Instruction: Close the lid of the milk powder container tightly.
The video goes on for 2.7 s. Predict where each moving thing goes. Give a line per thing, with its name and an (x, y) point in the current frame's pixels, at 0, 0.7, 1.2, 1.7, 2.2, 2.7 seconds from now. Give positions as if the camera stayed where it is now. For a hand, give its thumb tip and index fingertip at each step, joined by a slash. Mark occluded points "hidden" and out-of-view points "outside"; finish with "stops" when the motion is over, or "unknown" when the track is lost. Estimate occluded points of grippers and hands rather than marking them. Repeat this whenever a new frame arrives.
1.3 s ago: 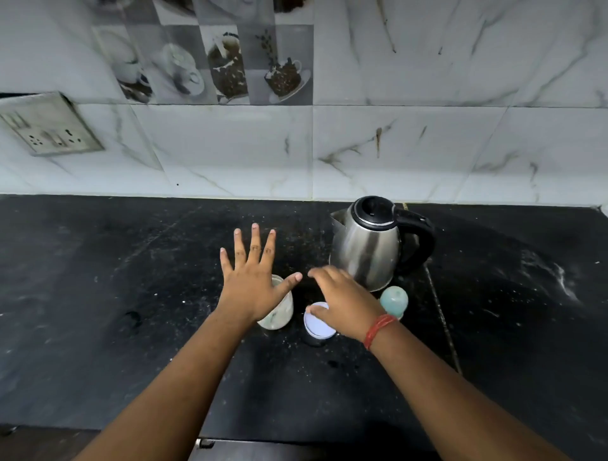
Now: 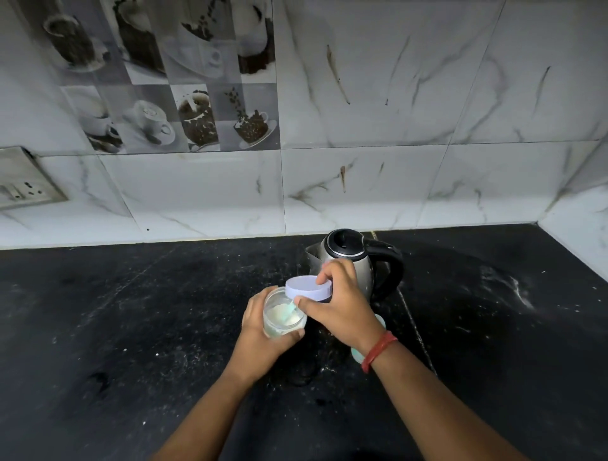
clear milk powder jar: (284, 316) (313, 316) (300, 313) (299, 322) (299, 343) (278, 354)
round lavender lid: (308, 287) (325, 297) (308, 292) (315, 300) (314, 324) (287, 328)
left hand: (304, 333)/(280, 288) (340, 327)/(321, 275) (324, 318)/(295, 273) (326, 334)/(306, 278) (319, 360)/(316, 303) (306, 361)/(288, 311)
right hand: (298, 303)/(319, 286) (314, 325)/(305, 267) (312, 321)/(339, 299) (300, 319)/(317, 270) (297, 337)/(301, 293) (268, 347)/(289, 294)

